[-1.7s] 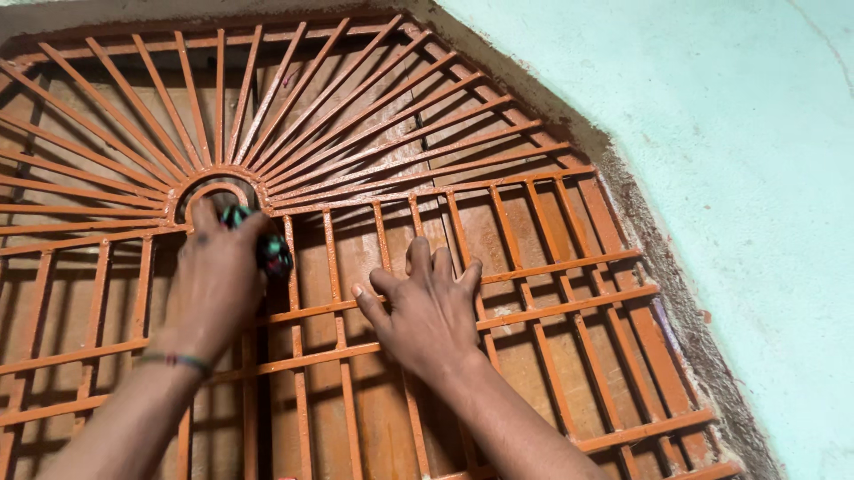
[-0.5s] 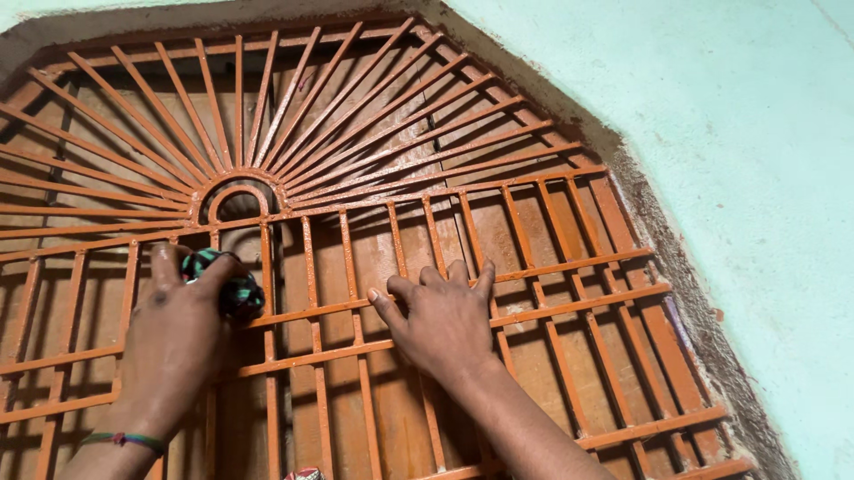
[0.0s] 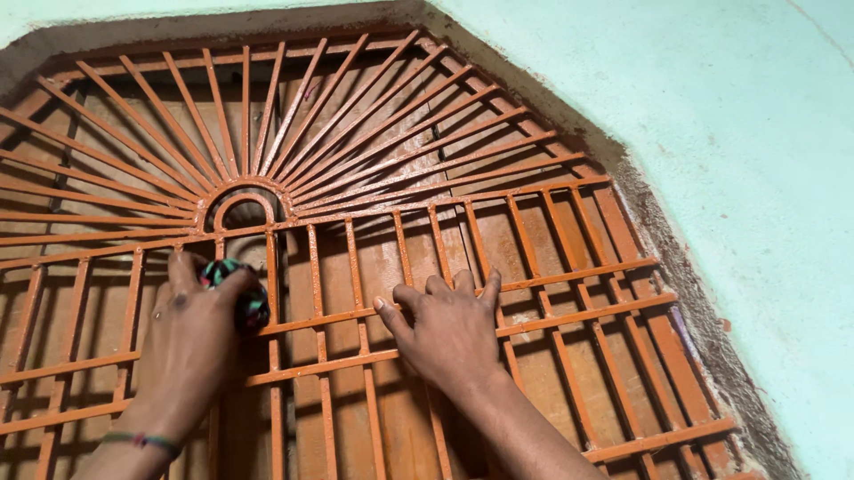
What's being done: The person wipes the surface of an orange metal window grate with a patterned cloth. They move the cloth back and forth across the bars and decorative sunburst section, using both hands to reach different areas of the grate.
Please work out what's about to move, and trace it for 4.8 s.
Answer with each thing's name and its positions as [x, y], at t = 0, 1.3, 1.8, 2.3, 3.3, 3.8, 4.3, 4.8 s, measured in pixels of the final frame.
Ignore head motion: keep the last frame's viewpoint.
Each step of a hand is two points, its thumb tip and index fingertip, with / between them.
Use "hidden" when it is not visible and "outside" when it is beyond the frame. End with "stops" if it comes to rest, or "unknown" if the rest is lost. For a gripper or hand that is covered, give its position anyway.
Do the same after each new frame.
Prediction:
dark patterned cloth: [240, 293] [236, 243] [235, 298] [229, 276] [165, 318] [168, 324] [179, 304] [185, 253]
left hand: [241, 326]/[251, 278] [219, 263]/[244, 215] [222, 319]/[238, 275] [217, 295]/[227, 253] [135, 342]/[159, 290] [155, 337]/[176, 310] [169, 328]/[179, 286] [172, 261]/[183, 230]

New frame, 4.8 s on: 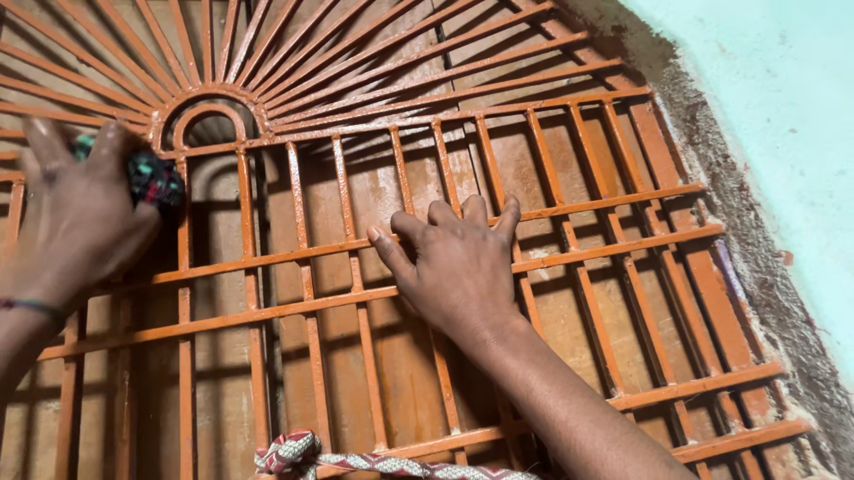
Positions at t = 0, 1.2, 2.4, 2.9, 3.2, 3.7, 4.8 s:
dark patterned cloth: [147, 179] [143, 220] [107, 236] [40, 259] [11, 241] [70, 254] [77, 218]
left hand: [132, 187]/[142, 151] [152, 233]/[140, 182] [114, 230]/[108, 210] [44, 265]/[50, 220] [60, 237]/[47, 195] [53, 266]/[71, 225] [83, 200]/[81, 178]

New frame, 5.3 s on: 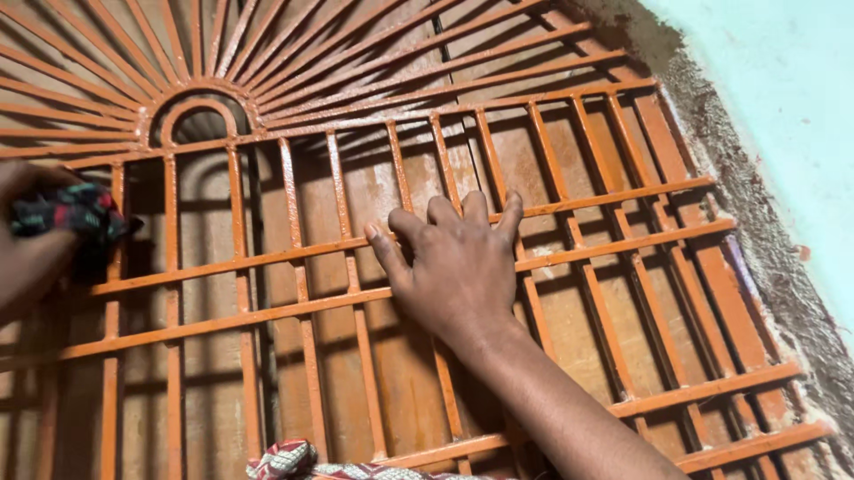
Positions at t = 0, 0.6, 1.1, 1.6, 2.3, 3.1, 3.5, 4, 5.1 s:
dark patterned cloth: [77, 221] [63, 242] [69, 233] [76, 192] [55, 272] [326, 250] [434, 237] [565, 133] [504, 265]
left hand: [82, 231]/[83, 197] [62, 266]/[87, 220] [63, 226]/[85, 180] [83, 218]/[100, 175] [97, 243]/[117, 199] [291, 233]/[308, 202] [427, 227]/[427, 184] [361, 266]/[348, 221] [364, 267]/[348, 230]
right hand: [377, 234]/[402, 218] [376, 235]/[400, 217] [380, 235]/[403, 221] [378, 234]/[401, 220] [375, 235]/[400, 222] [395, 223]/[399, 209] [453, 246]/[459, 173] [582, 144]/[599, 93] [503, 307]/[490, 265]

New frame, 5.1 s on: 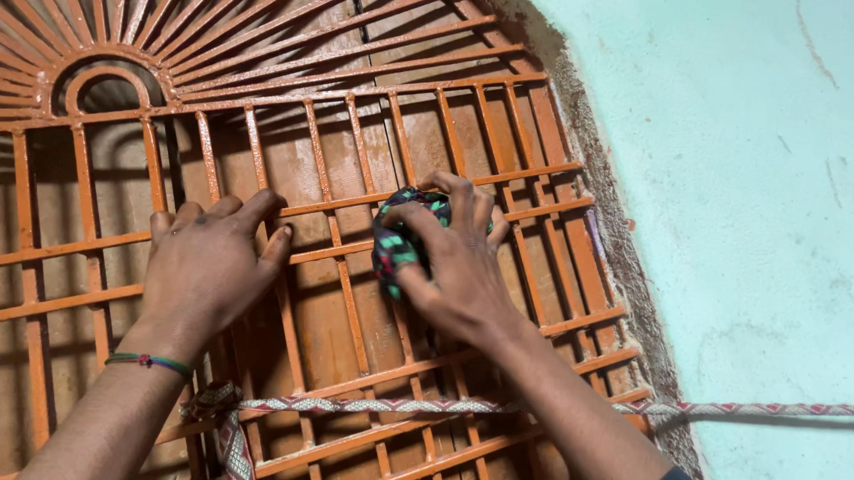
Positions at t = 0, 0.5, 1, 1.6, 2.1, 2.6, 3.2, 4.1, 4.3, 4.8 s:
dark patterned cloth: [407, 233] [434, 233] [559, 216] [420, 230] [290, 249] [558, 228] [565, 273] [562, 280] [547, 237] [578, 285]
left hand: [285, 234]/[270, 200] [284, 235]/[270, 205] [279, 239]/[264, 205] [283, 237]/[269, 202] [251, 199]/[251, 187] [290, 229]/[262, 208] [299, 238]/[264, 210] [297, 238]/[258, 209] [297, 239]/[260, 210] [296, 239]/[261, 201]
right hand: [406, 268]/[395, 233] [439, 256]/[420, 230] [586, 203]/[552, 197] [428, 250]/[396, 237] [310, 284]/[253, 235] [581, 244]/[560, 217] [572, 298]/[569, 254] [565, 300]/[568, 277] [556, 236]/[550, 223] [584, 297]/[588, 278]

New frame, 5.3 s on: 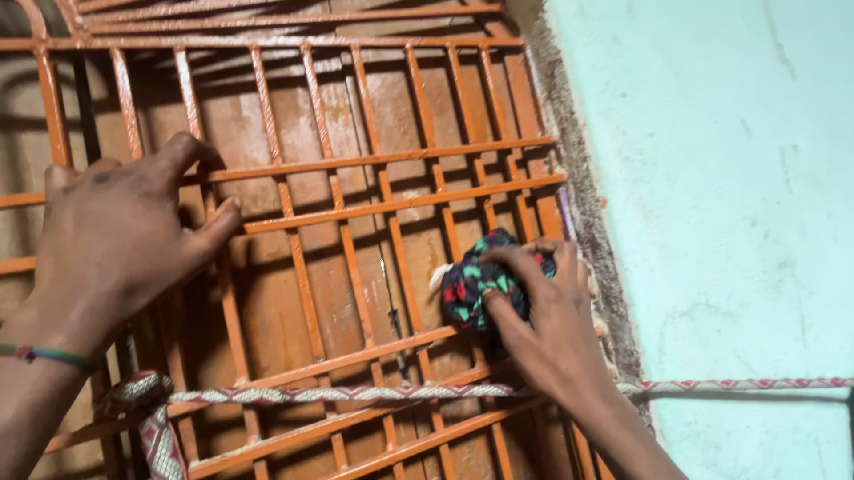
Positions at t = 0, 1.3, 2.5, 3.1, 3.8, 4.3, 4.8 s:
dark patterned cloth: [487, 283] [470, 226] [426, 244] [422, 237] [356, 297] [354, 241] [367, 291]
left hand: [237, 213]/[186, 178] [237, 213]/[196, 164] [234, 211]/[189, 144] [240, 204]/[193, 140] [231, 211]/[192, 146] [227, 212]/[195, 159] [229, 207]/[208, 160]
right hand: [496, 298]/[496, 261] [480, 232]/[478, 203] [446, 254]/[440, 216] [443, 245]/[437, 210] [383, 304]/[374, 265] [381, 249]/[369, 215] [393, 292]/[381, 261]

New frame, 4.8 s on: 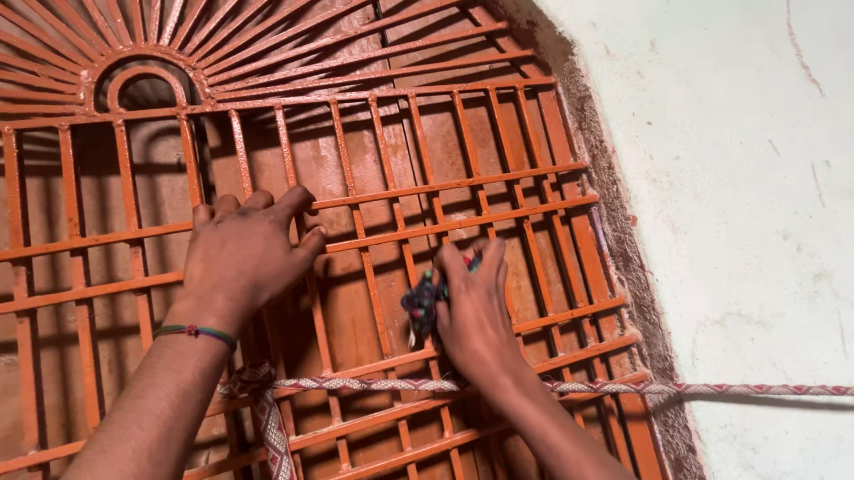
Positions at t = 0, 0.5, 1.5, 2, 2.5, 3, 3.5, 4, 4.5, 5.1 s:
dark patterned cloth: [430, 300] [435, 314] [387, 300] [382, 280] [388, 320] [396, 334] [383, 304] [334, 304] [343, 326] [341, 343]
right hand: [451, 301]/[442, 274] [453, 321]/[449, 286] [416, 305]/[408, 277] [411, 286]/[394, 258] [416, 326]/[402, 290] [421, 337]/[408, 309] [411, 306]/[397, 274] [364, 302]/[350, 270] [371, 325]/[354, 296] [372, 343]/[362, 308]

